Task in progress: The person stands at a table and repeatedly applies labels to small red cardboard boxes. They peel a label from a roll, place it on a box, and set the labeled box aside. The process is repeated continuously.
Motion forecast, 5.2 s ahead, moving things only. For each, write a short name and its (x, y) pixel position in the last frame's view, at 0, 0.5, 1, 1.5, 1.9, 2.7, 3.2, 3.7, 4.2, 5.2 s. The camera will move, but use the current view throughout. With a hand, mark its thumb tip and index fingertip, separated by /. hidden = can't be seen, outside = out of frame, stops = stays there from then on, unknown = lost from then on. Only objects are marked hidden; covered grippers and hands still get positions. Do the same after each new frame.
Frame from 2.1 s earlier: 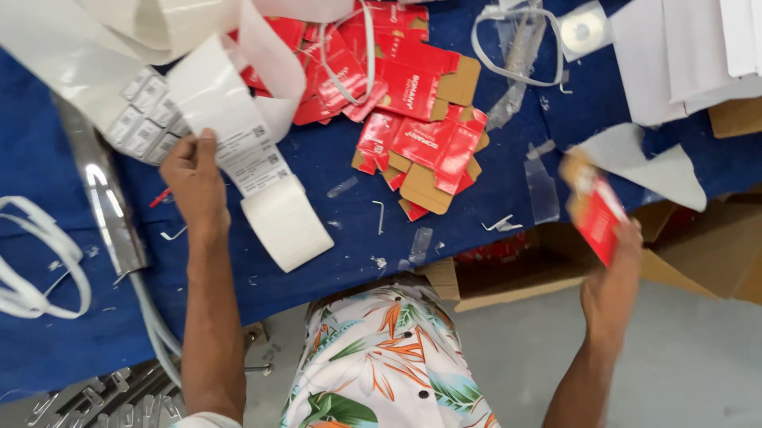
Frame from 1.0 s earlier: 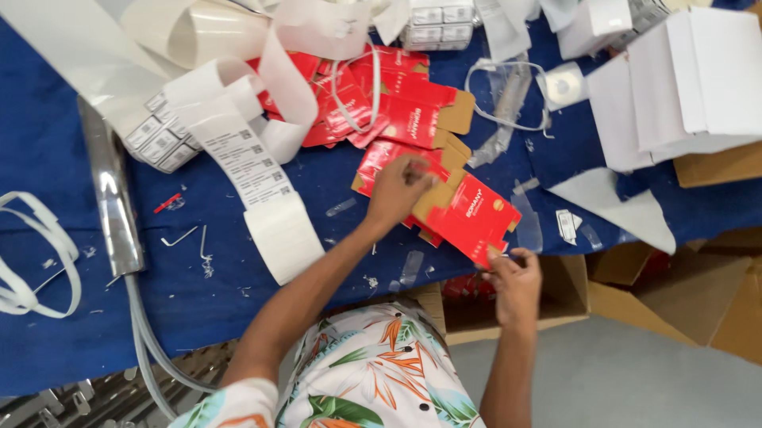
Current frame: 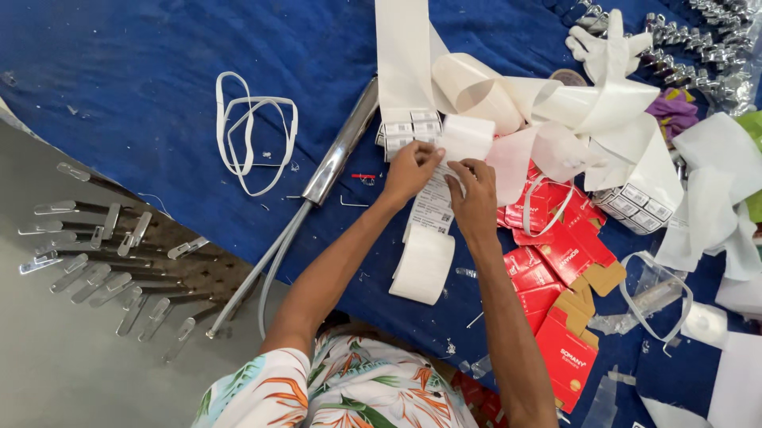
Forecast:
flat red cardboard box: (567, 347) (567, 347) (567, 347) (587, 346) (594, 333) (553, 370) (553, 370) (553, 370) (553, 370) (583, 364)
roll of small QR labels: (408, 128) (408, 128) (408, 128) (408, 128) (408, 128) (393, 148) (386, 157) (380, 168) (396, 164) (416, 154)
long white label: hidden (448, 184) (614, 322) (566, 333) (549, 342) stops
left hand: (440, 149)/(432, 151) (452, 156)/(450, 160) (505, 188)/(497, 160) (579, 299)/(591, 278) (587, 292)/(601, 272) (389, 133)/(372, 133) (388, 134)/(377, 132) (393, 130)/(398, 129) (403, 126)/(408, 127) (548, 346)/(561, 322)
right hand: (446, 177)/(450, 161) (456, 176)/(462, 169) (618, 313)/(648, 305) (563, 318)/(587, 327) (547, 354)/(585, 344) (416, 228)/(428, 214) (404, 162)/(413, 158) (398, 156)/(401, 142) (415, 157)/(419, 151) (566, 315)/(573, 302)

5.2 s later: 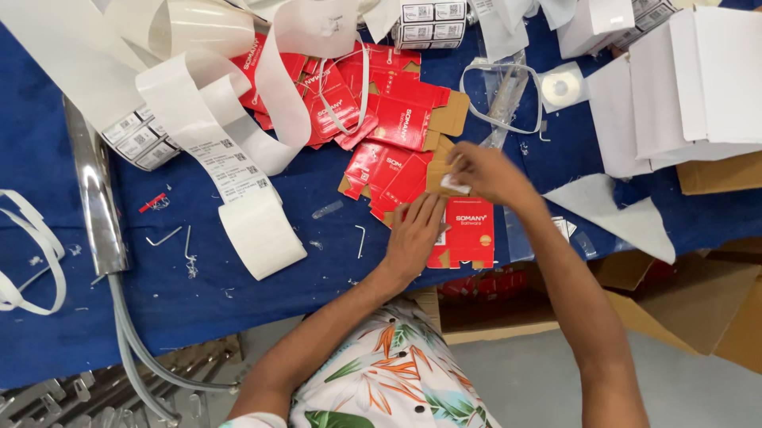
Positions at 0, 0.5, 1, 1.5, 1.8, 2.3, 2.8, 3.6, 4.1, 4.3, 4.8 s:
flat red cardboard box: (462, 226) (466, 232) (568, 272) hidden hidden hidden hidden hidden hidden hidden hidden
flat red cardboard box: (402, 184) (402, 184) (402, 184) (402, 184) (413, 197) (453, 207) (457, 228) (457, 228) (457, 228) (457, 228) (464, 226)
white roll of long labels: (261, 234) (261, 234) (261, 234) (261, 234) (261, 234) (261, 234) (292, 235) (288, 239) (283, 228) stops
long white label: (441, 231) (441, 231) (552, 262) hidden hidden hidden hidden hidden hidden hidden hidden
small QR label: (455, 184) (449, 188) (605, 245) hidden hidden hidden hidden hidden hidden hidden hidden
long white label: hidden hidden hidden hidden hidden hidden hidden (238, 180) (434, 210) (455, 228) (439, 217)
left hand: (448, 222)/(443, 193) (432, 219)/(440, 205) (480, 221)/(481, 198) (250, 186)/(246, 183) (373, 220)/(360, 202) (369, 241)/(366, 238) (241, 185)/(217, 182) (234, 144)/(248, 165) (244, 149)/(207, 135) (411, 183)/(398, 160) (443, 191)/(449, 173)
right hand: (450, 181)/(450, 164) (461, 196)/(461, 159) (587, 278)/(602, 259) (564, 254)/(567, 265) (425, 204)/(461, 173) (473, 152)/(483, 144) (269, 193)/(285, 185) (220, 186)/(213, 178) (440, 200)/(453, 185) (456, 214)/(473, 208) (451, 240)/(476, 197)

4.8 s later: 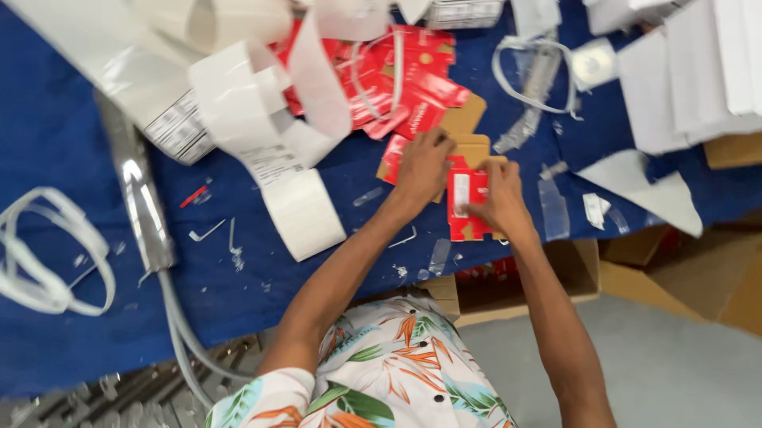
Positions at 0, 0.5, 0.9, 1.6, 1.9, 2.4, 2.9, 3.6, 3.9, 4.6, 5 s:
flat red cardboard box: (474, 196) (459, 187) (459, 187) (459, 187) (459, 187) (462, 176) (463, 178) (596, 268) hidden hidden hidden
flat red cardboard box: (394, 160) (394, 160) (394, 160) (394, 160) (394, 160) (394, 160) (394, 160) (394, 160) (394, 160) (374, 145) (402, 161)
roll of small QR labels: (181, 128) (163, 122) (143, 137) (161, 118) (162, 105) stops
long white label: (461, 195) (461, 195) (461, 195) (461, 195) (461, 195) (461, 195) (461, 195) (589, 254) hidden hidden hidden
small QR label: hidden hidden hidden (144, 157) (392, 122) (450, 132) (444, 138) (626, 249) hidden hidden hidden
left hand: (452, 161)/(457, 142) (124, 104)/(84, 109) (133, 107)/(112, 90) (127, 110)/(103, 90) (329, 116)/(321, 105) (452, 173)/(443, 142) (447, 167)/(447, 150) (419, 133)/(414, 110) (196, 127)/(188, 124) (382, 161)/(352, 134) (405, 184)/(378, 166)
right hand: (461, 211)/(484, 167) (331, 167)/(335, 127) (147, 136)/(117, 113) (173, 159)/(156, 150) (397, 128)/(404, 121) (449, 128)/(452, 106) (446, 141)/(453, 90) (596, 278)/(593, 274) (577, 222)/(581, 222) (403, 144)/(426, 148) (418, 152)/(426, 158)

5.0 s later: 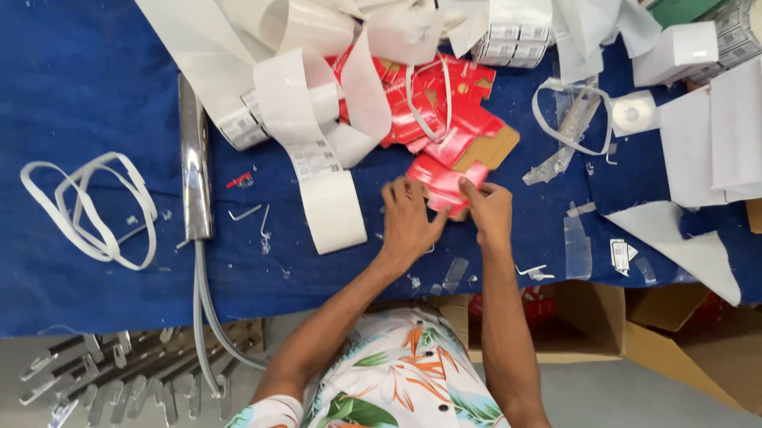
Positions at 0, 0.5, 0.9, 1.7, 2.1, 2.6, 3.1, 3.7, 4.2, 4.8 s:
flat red cardboard box: (444, 187) (465, 225) (506, 212) (491, 213) (491, 213) (491, 213) (491, 213) (496, 218) (496, 215) (493, 211)
white roll of long labels: (333, 212) (333, 212) (333, 212) (318, 195) (316, 198) (321, 194) (320, 210) (327, 199) (327, 199) (317, 205)
long white label: hidden hidden hidden hidden hidden (278, 138) (337, 171) (482, 212) (481, 207) hidden
left hand: (446, 211)/(421, 190) (400, 247)/(392, 229) (382, 234)/(376, 221) (260, 111)/(269, 120) (266, 113)/(280, 140) (274, 115)/(282, 140) (249, 92)/(243, 90) (480, 172)/(482, 159) (480, 169)/(479, 166) (275, 134)/(270, 127)
right hand: (461, 179)/(467, 186) (478, 241)/(506, 247) (516, 226)/(524, 218) (301, 155)/(297, 139) (266, 141)/(259, 128) (276, 140)/(270, 131) (347, 176)/(354, 162) (484, 195)/(506, 200) (476, 248)/(504, 196) (361, 162)/(368, 141)

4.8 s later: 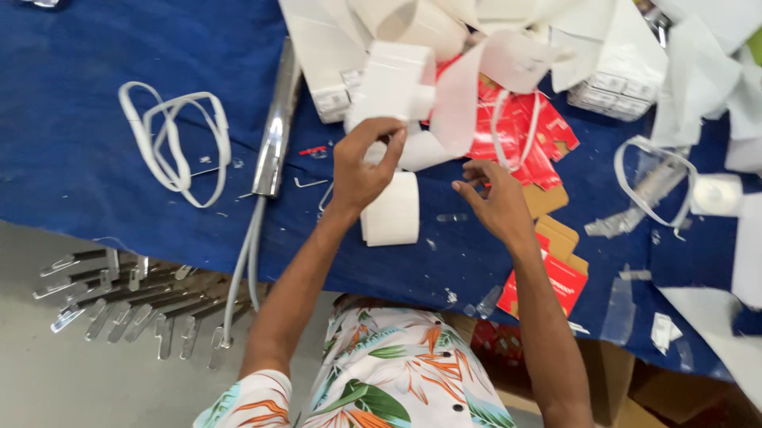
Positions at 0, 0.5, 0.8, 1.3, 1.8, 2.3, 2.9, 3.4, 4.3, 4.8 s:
flat red cardboard box: (550, 276) (550, 276) (550, 276) (550, 276) (550, 276) (526, 283) (518, 282) (553, 292) hidden hidden
flat red cardboard box: (536, 181) (536, 181) (536, 181) (536, 181) (536, 181) (536, 181) (536, 181) (536, 181) (495, 179) (551, 251)
roll of small QR labels: (337, 96) (341, 81) (324, 90) (328, 89) (335, 96) stops
small QR label: hidden hidden hidden hidden (402, 85) (587, 263) (532, 240) (581, 249) hidden hidden
left hand: (398, 134)/(395, 126) (318, 61)/(308, 66) (333, 66)/(321, 68) (325, 62)/(330, 68) (299, 40)/(251, 30) (538, 274)/(544, 230) (524, 261)/(537, 240) (570, 256)/(576, 248) (443, 206)/(442, 200) (529, 257)/(530, 221)
right hand: (454, 185)/(466, 167) (411, 143)/(418, 132) (341, 80)/(339, 63) (339, 89)/(334, 73) (421, 119)/(430, 108) (589, 262)/(615, 248) (519, 234)/(552, 205) (582, 308)/(610, 280) (506, 180)/(537, 172) (581, 245)/(602, 204)

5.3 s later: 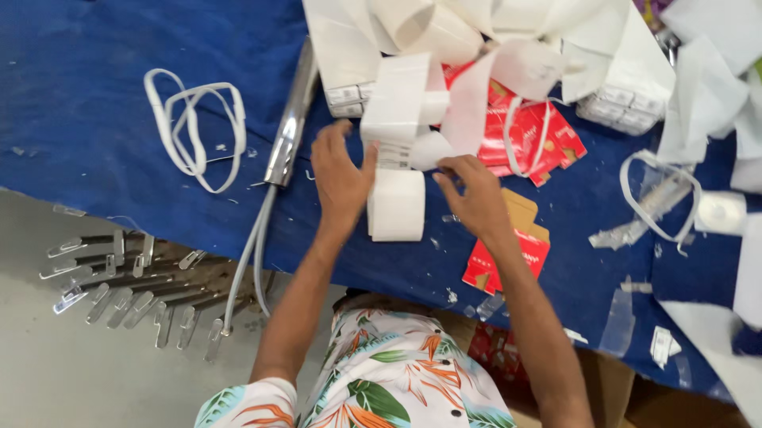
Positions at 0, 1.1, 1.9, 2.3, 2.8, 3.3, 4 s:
roll of small QR labels: (348, 99) (348, 99) (348, 99) (348, 99) (350, 111) (353, 115) (338, 113)
long white label: hidden (506, 229) (506, 242) (496, 243) stops
left hand: (376, 139)/(353, 131) (386, 125)/(373, 102) (516, 205)/(524, 197) (353, 95)/(328, 72) (337, 100)/(338, 106) (346, 100)/(349, 103) (343, 92)/(344, 94)
right hand: (437, 179)/(442, 165) (514, 226)/(531, 212) (497, 258)/(533, 223) (473, 246)/(506, 207) (348, 134)/(348, 104) (349, 133)/(350, 114) (361, 126)/(369, 96)

